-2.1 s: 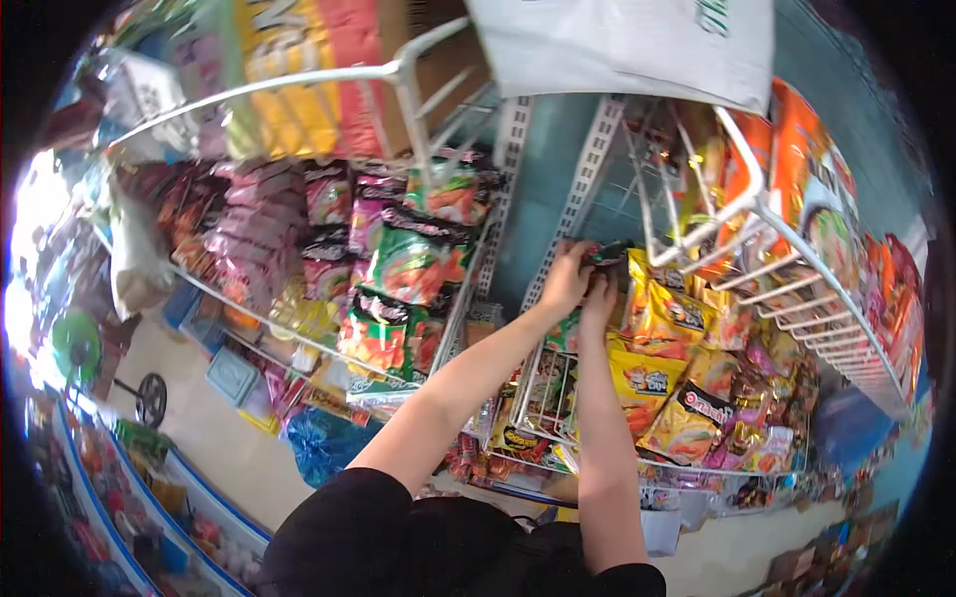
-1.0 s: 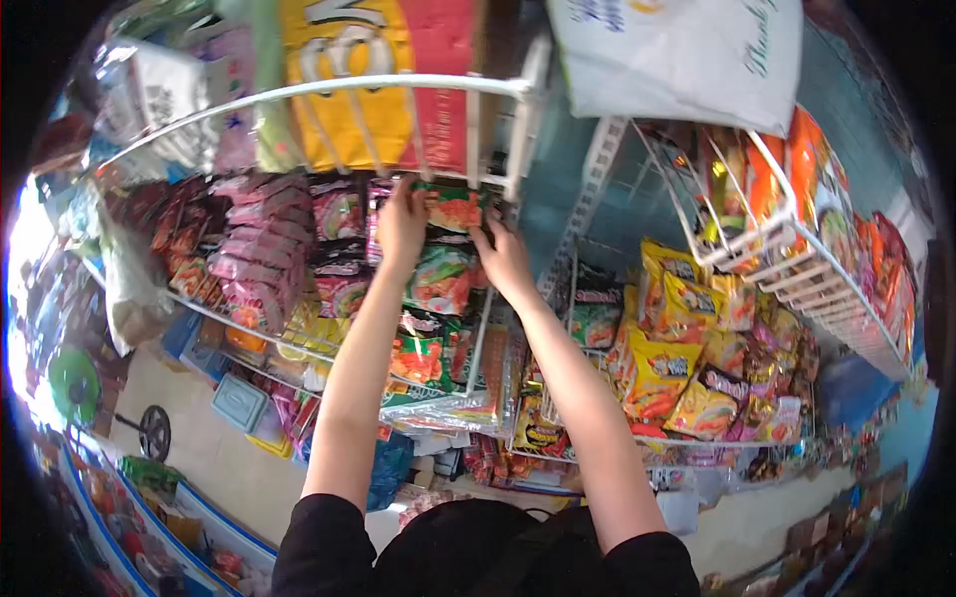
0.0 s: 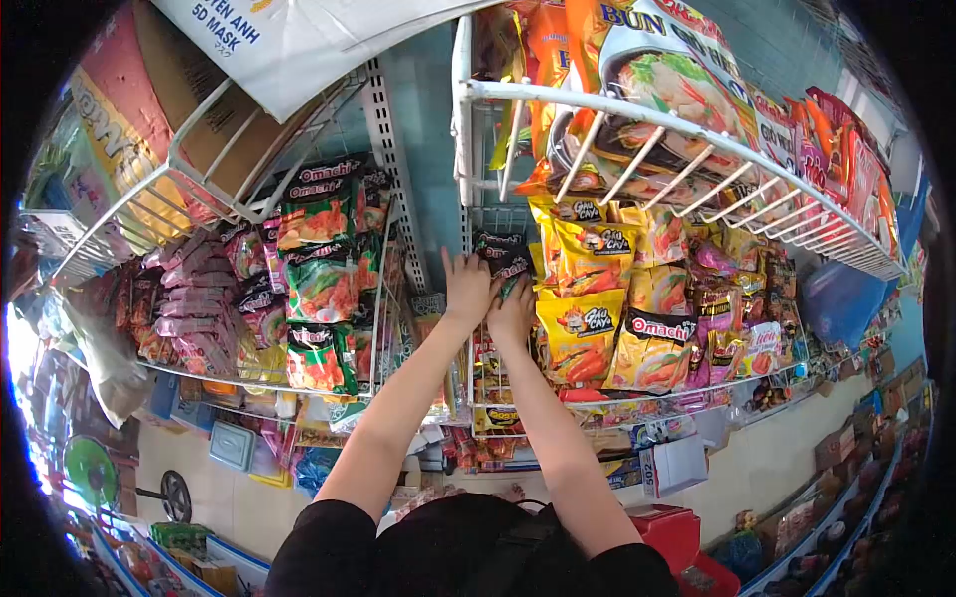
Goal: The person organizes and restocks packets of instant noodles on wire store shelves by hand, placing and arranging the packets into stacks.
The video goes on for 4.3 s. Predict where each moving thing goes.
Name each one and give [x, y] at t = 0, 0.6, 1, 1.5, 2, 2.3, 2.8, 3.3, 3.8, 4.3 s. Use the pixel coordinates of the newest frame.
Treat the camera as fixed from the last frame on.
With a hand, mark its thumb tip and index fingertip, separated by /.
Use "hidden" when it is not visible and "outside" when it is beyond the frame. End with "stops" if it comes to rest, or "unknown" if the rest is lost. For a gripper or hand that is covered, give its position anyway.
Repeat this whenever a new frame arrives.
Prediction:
green and black Omachi noodle packet: [506, 279] [491, 278] [400, 322] [266, 335] [254, 360] [254, 376] stops
green and black Omachi noodle packet: [502, 251] [502, 251] [502, 251] [502, 251] [502, 251] [502, 251] [503, 265] [504, 259] [503, 263] [482, 249]
left hand: [497, 280]/[481, 267] [495, 275]/[478, 275] [370, 306]/[364, 306] [263, 362]/[251, 341] [252, 368]/[229, 349] [247, 386]/[219, 355] [402, 315]/[383, 275] [503, 273]/[477, 242] [513, 287]/[497, 264] [445, 286]/[437, 263]
right hand: [499, 295]/[527, 273] [497, 280]/[516, 260] [428, 285]/[439, 247] [273, 333]/[281, 305] [271, 367]/[258, 339] [278, 379]/[272, 357] [483, 266]/[493, 250] [510, 278]/[514, 274] [533, 279]/[525, 277] [491, 273]/[501, 256]

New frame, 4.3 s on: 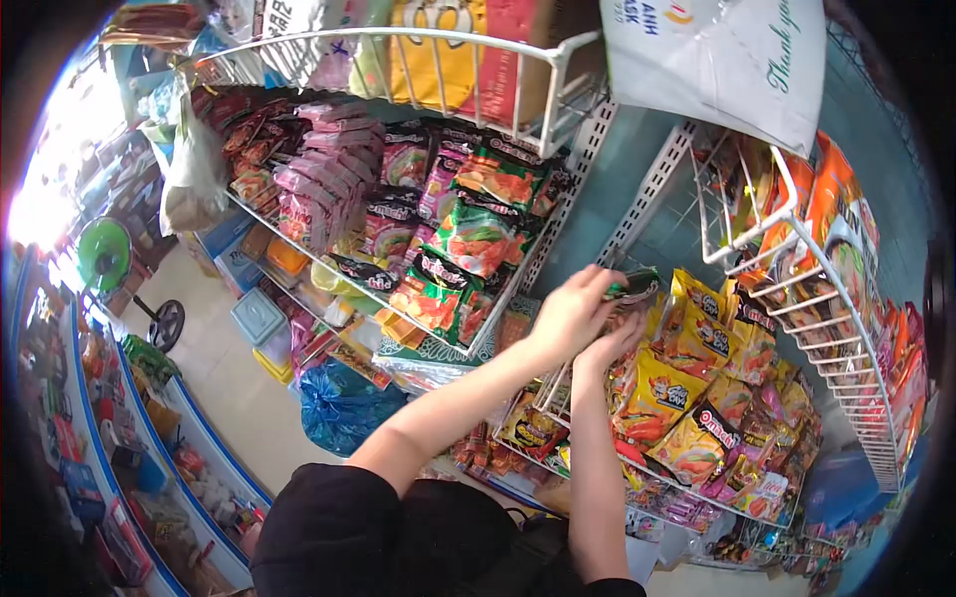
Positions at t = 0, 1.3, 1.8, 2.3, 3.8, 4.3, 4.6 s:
green and black Omachi noodle packet: [629, 290] [374, 263] stops
green and black Omachi noodle packet: [626, 296] [626, 296] [625, 293] [628, 306] [371, 221] [375, 246] [372, 251]
left hand: [607, 303]/[614, 281] [507, 272]/[515, 250] [626, 306]/[608, 285] [626, 315]/[612, 294] [344, 229]/[345, 195] [351, 237]/[359, 229] [351, 250]/[360, 234]
right hand: [622, 312]/[633, 303] [578, 278]/[584, 257] [631, 297]/[630, 289] [630, 313]/[626, 303] [385, 233]/[393, 206] [372, 263]/[381, 238] [372, 266]/[382, 243]

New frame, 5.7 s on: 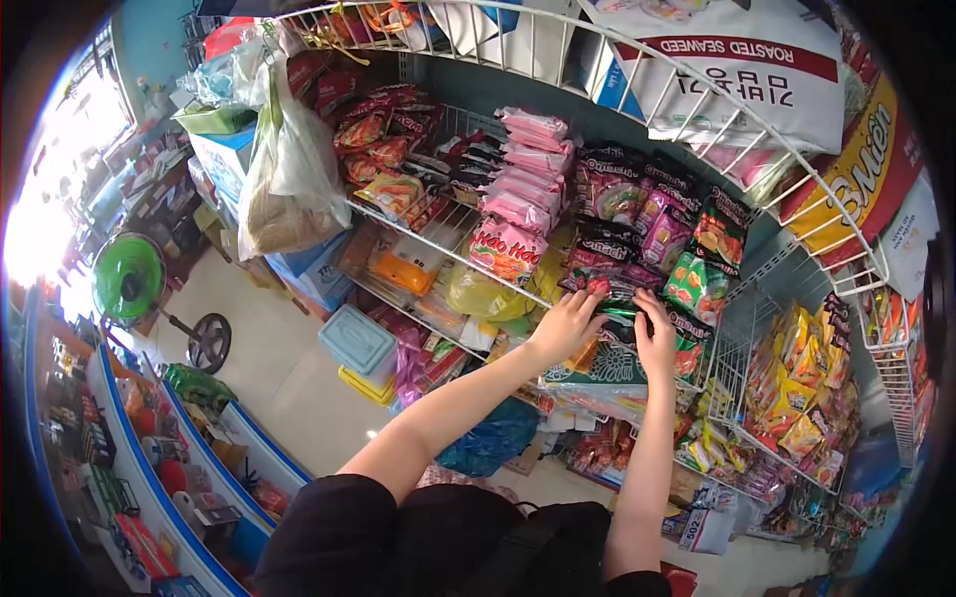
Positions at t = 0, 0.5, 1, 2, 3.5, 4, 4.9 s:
red Kokomi noodle packet: [369, 158] [369, 158] [369, 158] [378, 131] [777, 363] [787, 301] [761, 326]
left hand: [600, 319]/[602, 291] [600, 322]/[607, 294] [545, 313]/[553, 287] [363, 128]/[355, 125] [768, 363]/[765, 348] [777, 301]/[774, 285] [761, 312]/[761, 309]
right hand: [640, 313]/[636, 299] [645, 314]/[642, 303] [629, 310]/[630, 288] [371, 140]/[391, 126] [780, 396]/[795, 392] [797, 326]/[809, 313] [754, 326]/[765, 321]

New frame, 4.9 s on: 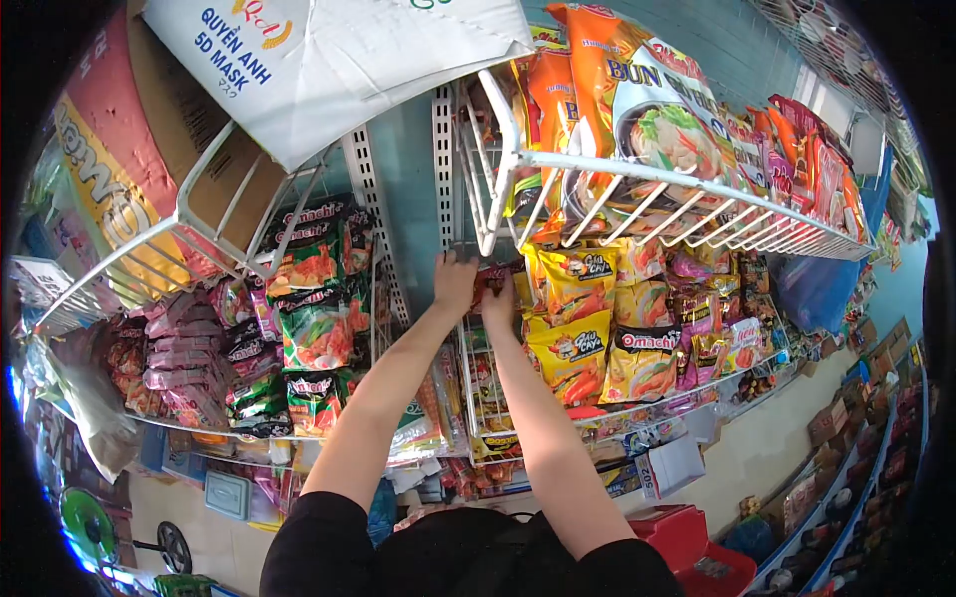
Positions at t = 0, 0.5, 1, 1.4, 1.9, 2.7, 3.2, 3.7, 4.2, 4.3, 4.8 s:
red Kokomi noodle packet: [494, 281] [487, 283] [478, 265] [470, 285] stops
red Kokomi noodle packet: hidden hidden [124, 372] [124, 372] [122, 370] [100, 391] [244, 402] [472, 268] [497, 281] [500, 284] [487, 275]
left hand: [468, 272]/[470, 267] [464, 274]/[463, 257] [465, 306]/[460, 284] [192, 393]/[175, 376] [125, 375]/[106, 367] [105, 412]/[103, 409] [247, 440]/[217, 410] [470, 285]/[422, 246] [480, 285]/[465, 258] [482, 286]/[468, 262] [469, 269]/[448, 269]
right hand: [487, 286]/[506, 267] [474, 330]/[487, 300] [463, 292]/[468, 270] [244, 363]/[231, 338] [135, 383]/[133, 368] [117, 414]/[113, 384] [275, 455]/[263, 424] [490, 327]/[498, 297] [482, 311]/[506, 291] [487, 309]/[509, 292] [494, 307]/[512, 288]

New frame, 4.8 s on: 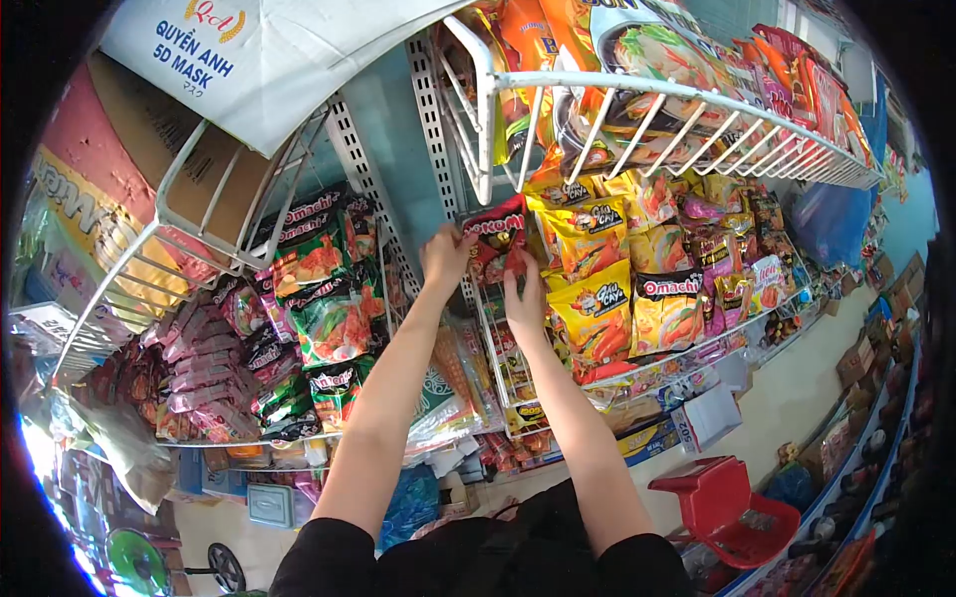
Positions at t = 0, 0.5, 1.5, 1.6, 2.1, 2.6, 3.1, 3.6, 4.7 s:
red Kokomi noodle packet: [496, 240] [506, 254] [485, 261] [485, 261] [485, 261] [485, 261] [485, 261] [485, 261] hidden
red Kokomi noodle packet: hidden hidden [129, 412] [129, 412] [136, 400] [137, 396] [132, 421] [331, 374] [502, 271]
left hand: [477, 237]/[455, 241] [491, 260]/[481, 250] [212, 416]/[192, 395] [181, 426]/[164, 410] [138, 398]/[122, 399] [136, 387]/[134, 393] [154, 439]/[148, 424] [345, 387]/[330, 359] [495, 258]/[480, 249]
right hand: [507, 271]/[523, 250] [501, 287]/[520, 259] [288, 346]/[279, 327] [210, 390]/[201, 377] [145, 407]/[145, 399] [140, 388]/[144, 383] [167, 454]/[159, 444] [423, 392]/[423, 386] [506, 292]/[537, 259]

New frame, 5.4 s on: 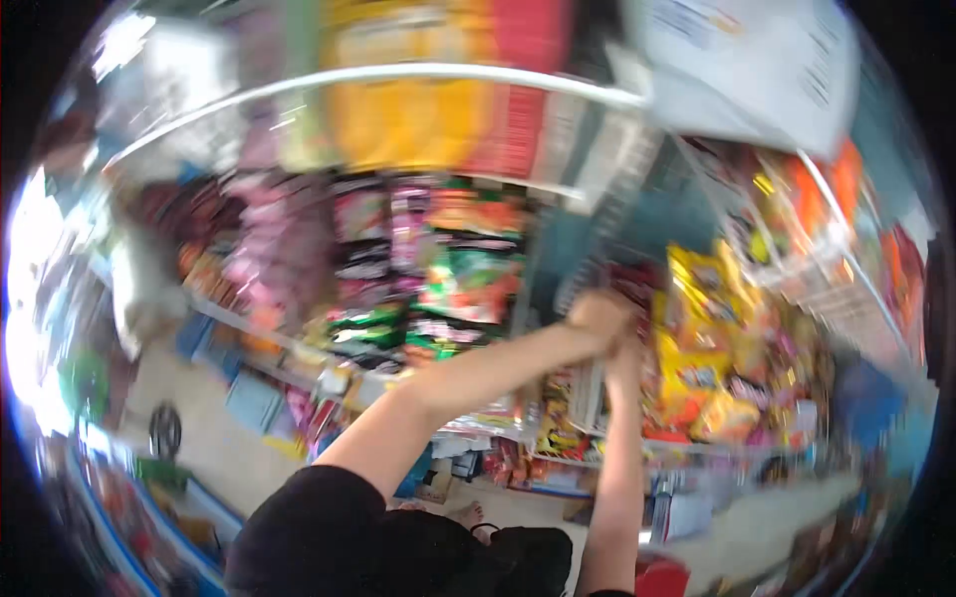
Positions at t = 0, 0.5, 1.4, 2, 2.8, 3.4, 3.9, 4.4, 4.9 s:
red Kokomi noodle packet: [174, 253] [174, 253] [183, 240] [192, 248] [647, 324] [641, 355] [629, 361] [624, 353] [402, 378]
left hand: [616, 330]/[626, 314] [232, 274]/[226, 251] [187, 237]/[180, 234] [209, 276]/[216, 245] [629, 326]/[622, 293] [627, 349]/[615, 328] [612, 333]/[624, 320] [607, 377]/[611, 360] [234, 292]/[232, 269]
right hand: [606, 346]/[615, 330] [298, 295]/[296, 275] [192, 250]/[201, 227] [215, 315]/[213, 277] [650, 380]/[679, 362] [630, 385]/[664, 373] [599, 387]/[643, 368] [613, 370]/[633, 357] [347, 288]/[344, 259]

